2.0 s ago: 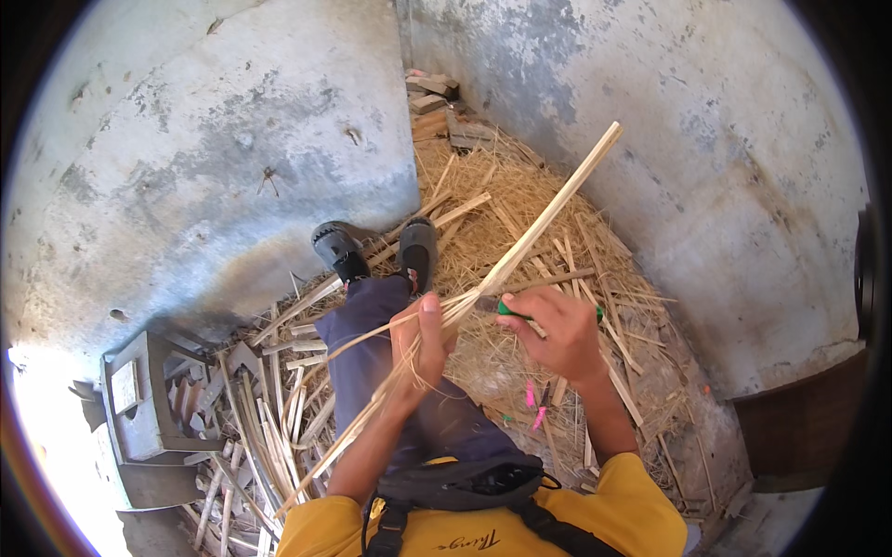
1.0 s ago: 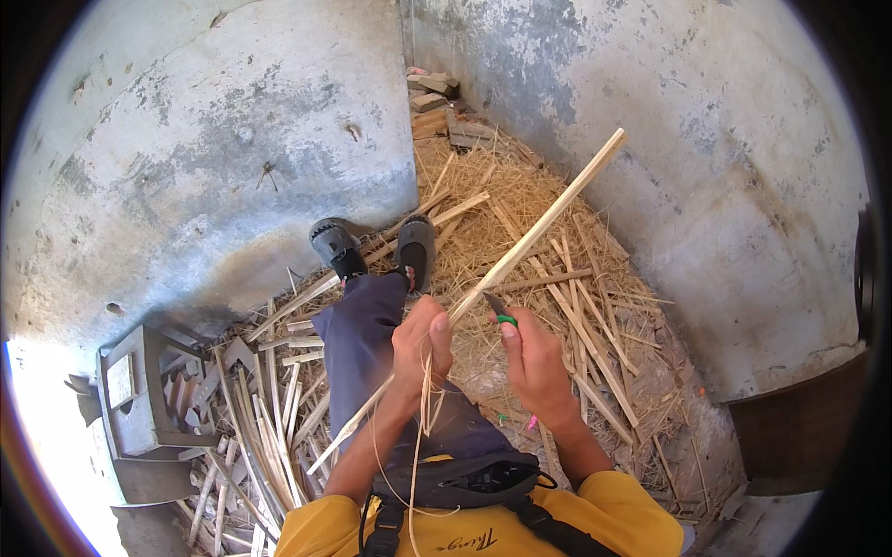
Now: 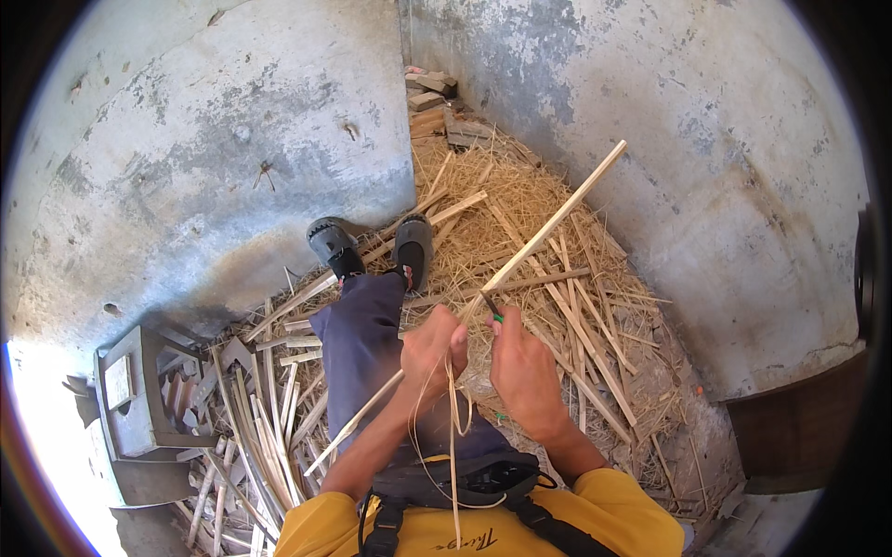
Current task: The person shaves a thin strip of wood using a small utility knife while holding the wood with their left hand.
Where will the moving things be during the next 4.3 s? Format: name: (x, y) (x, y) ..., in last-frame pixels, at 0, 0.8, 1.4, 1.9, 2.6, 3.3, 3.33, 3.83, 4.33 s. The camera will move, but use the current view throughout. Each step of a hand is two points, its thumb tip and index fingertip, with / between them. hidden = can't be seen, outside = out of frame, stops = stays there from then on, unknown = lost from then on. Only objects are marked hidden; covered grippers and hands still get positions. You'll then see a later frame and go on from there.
long pale bamboo strip: (484, 291) (478, 279) (475, 272) (476, 264) (484, 278) (493, 288) (493, 288) (494, 282) (511, 292)
green utility knife: (498, 317) (485, 300) (476, 292) (491, 283) (495, 300) (499, 303) (498, 304) (495, 291) (516, 313)
left hand: (460, 322)/(455, 333) (455, 309)/(449, 324) (457, 304)/(448, 314) (439, 280)/(445, 304) (455, 303)/(451, 317) (472, 321)/(463, 332) (473, 321)/(463, 331) (474, 314)/(468, 322) (458, 291)/(467, 319)
right hand: (494, 332)/(501, 320) (480, 315)/(494, 313) (471, 303)/(482, 299) (484, 289)/(480, 289) (492, 305)/(488, 301) (498, 320)/(506, 319) (498, 320)/(506, 319) (503, 311)/(507, 302) (510, 311)/(509, 310)

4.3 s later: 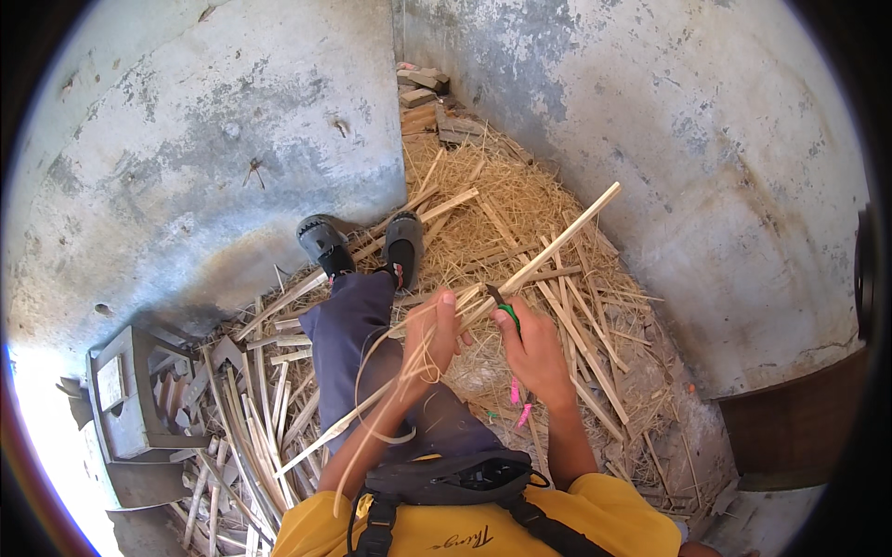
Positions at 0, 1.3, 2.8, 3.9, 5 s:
long pale bamboo strip: (502, 291) (554, 310) (498, 283) (493, 286) (473, 275)
green utility knife: (507, 312) (555, 340) (532, 312) (517, 317) (497, 309)
left hand: (449, 290)/(458, 319) (479, 306)/(482, 313) (446, 362)/(441, 380) (441, 368)/(441, 391) (421, 357)/(432, 382)
right hand: (501, 310)/(500, 309) (596, 284)/(571, 280) (503, 321)/(520, 296) (492, 321)/(512, 298) (489, 311)/(488, 302)

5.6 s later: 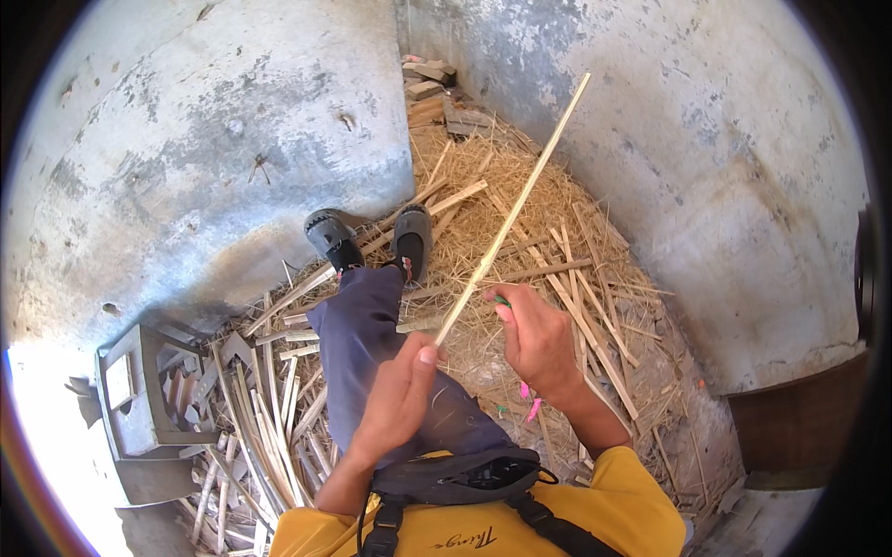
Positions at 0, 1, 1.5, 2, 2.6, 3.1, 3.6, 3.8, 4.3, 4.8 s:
green utility knife: (502, 299) (497, 299) (488, 281) (494, 288) (488, 281) (481, 278) (513, 287) (523, 302) (509, 306) (503, 300)
left hand: (428, 345)/(433, 373) (443, 343)/(427, 350) (438, 341)/(424, 345) (437, 341)/(433, 348) (447, 341)/(433, 351) (440, 341)/(426, 348) (441, 336)/(428, 338) (436, 336)/(433, 343) (435, 336)/(437, 356) (435, 340)/(437, 364)
right hand: (492, 307)/(494, 291) (488, 301)/(506, 303) (491, 290)/(494, 300) (486, 296)/(492, 289) (478, 292)/(491, 291) (480, 288)/(484, 298) (511, 288)/(499, 280) (508, 305)/(510, 287) (487, 312)/(500, 292) (493, 311)/(501, 285)

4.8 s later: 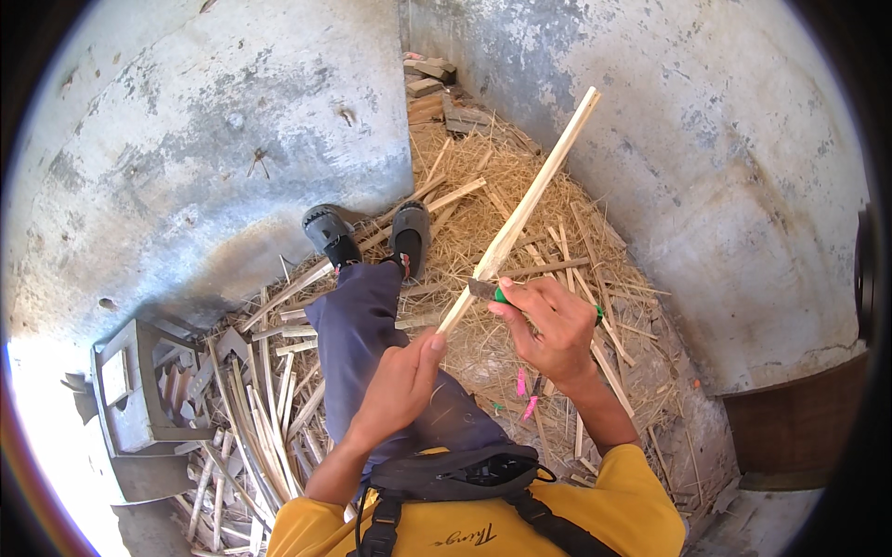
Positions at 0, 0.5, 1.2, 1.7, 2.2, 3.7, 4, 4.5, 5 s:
long pale bamboo strip: (486, 269) (485, 273) (492, 264) (494, 269) (494, 273) (468, 246) (477, 252) (492, 264) (494, 267)
green utility knife: (505, 297) (505, 302) (515, 315) (511, 304) (506, 303) (487, 282) (529, 288) (515, 294) (517, 297)
left hand: (436, 335)/(437, 359) (438, 340)/(436, 369) (443, 342)/(433, 358) (449, 351)/(438, 370) (450, 355)/(434, 377) (440, 336)/(427, 349) (437, 334)/(424, 353) (441, 342)/(426, 361) (443, 346)/(443, 352)
right hand: (494, 308)/(503, 281) (488, 310)/(501, 287) (488, 327)/(507, 298) (490, 312)/(508, 296) (494, 308)/(507, 295) (481, 289)/(483, 275) (540, 276)/(508, 273) (514, 293)/(502, 287) (514, 298)/(506, 289)

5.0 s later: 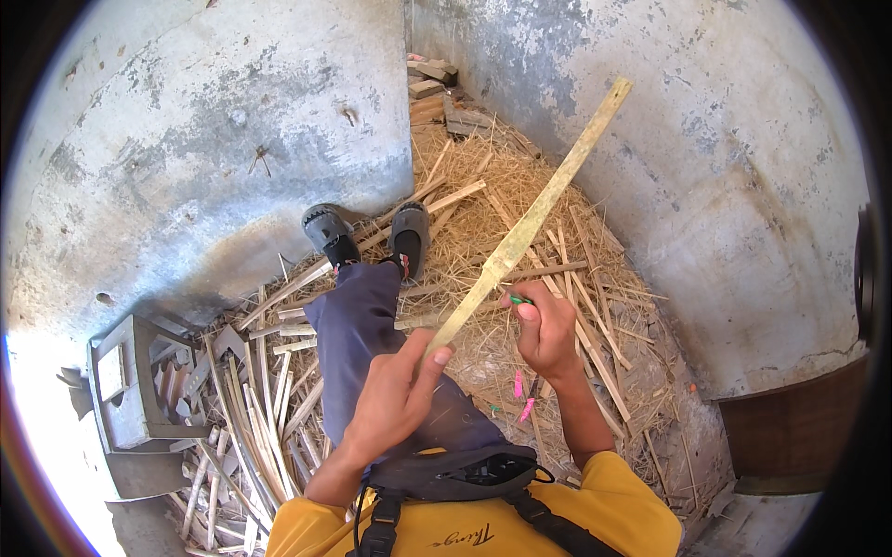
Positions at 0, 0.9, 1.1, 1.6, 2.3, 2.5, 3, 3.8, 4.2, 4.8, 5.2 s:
long pale bamboo strip: (496, 267) (486, 264) (489, 261) (488, 264) (489, 274) (491, 273) (487, 266) (484, 258) (479, 258) (487, 261) (486, 260)
green utility knife: (519, 298) (507, 297) (506, 296) (495, 287) (502, 303) (505, 302) (504, 297) (497, 287) (493, 288) (498, 291) (490, 291)
left hand: (445, 346)/(445, 351) (440, 343)/(428, 348) (444, 343)/(432, 348) (444, 340)/(438, 349) (439, 337)/(434, 373) (440, 336)/(435, 371) (443, 335)/(438, 355) (443, 336)/(436, 344) (437, 330)/(433, 344) (445, 335)/(434, 340) (448, 334)/(432, 336)
right hand: (516, 299)/(508, 290) (496, 305)/(508, 300) (494, 303)/(507, 299) (489, 291)/(479, 296) (491, 305)/(488, 294) (494, 303)/(491, 293) (492, 300)/(496, 291) (491, 294)/(492, 293) (494, 290)/(480, 304) (488, 297)/(493, 291) (488, 292)/(483, 312)

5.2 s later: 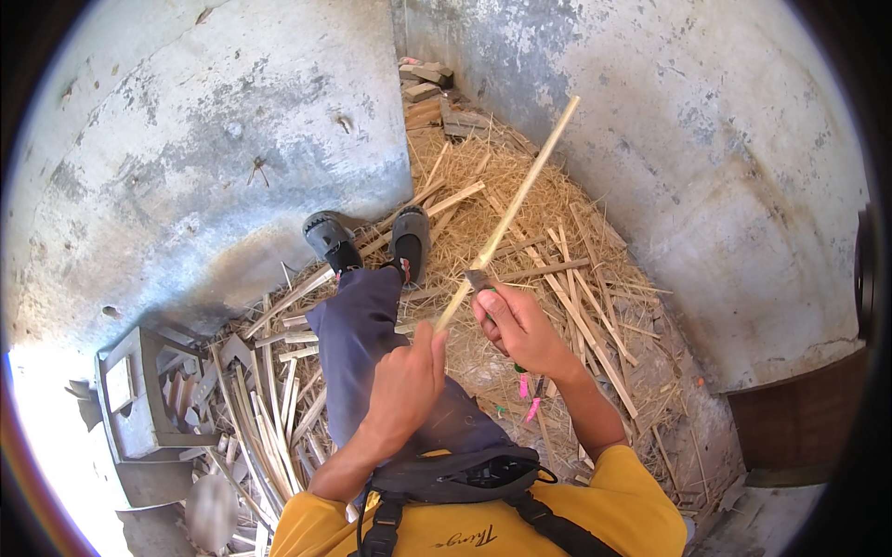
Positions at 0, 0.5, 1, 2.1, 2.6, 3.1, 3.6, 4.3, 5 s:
green utility knife: (485, 292) (500, 294) (482, 281) (498, 308) (494, 297) (483, 297) (505, 317) (502, 306) (528, 307)
left hand: (445, 337)/(430, 339) (450, 338)/(434, 338) (436, 331)/(421, 339) (440, 337)/(429, 354) (440, 340)/(433, 354) (433, 337)/(431, 357) (432, 340)/(435, 357) (443, 349)/(436, 371) (431, 343)/(425, 372)
right hand: (483, 294)/(479, 314) (490, 296)/(496, 290) (479, 285)/(475, 295) (480, 317)/(496, 298) (483, 311)/(498, 296) (483, 305)/(487, 297) (483, 321)/(506, 301) (483, 308)/(503, 301) (543, 293)/(533, 293)

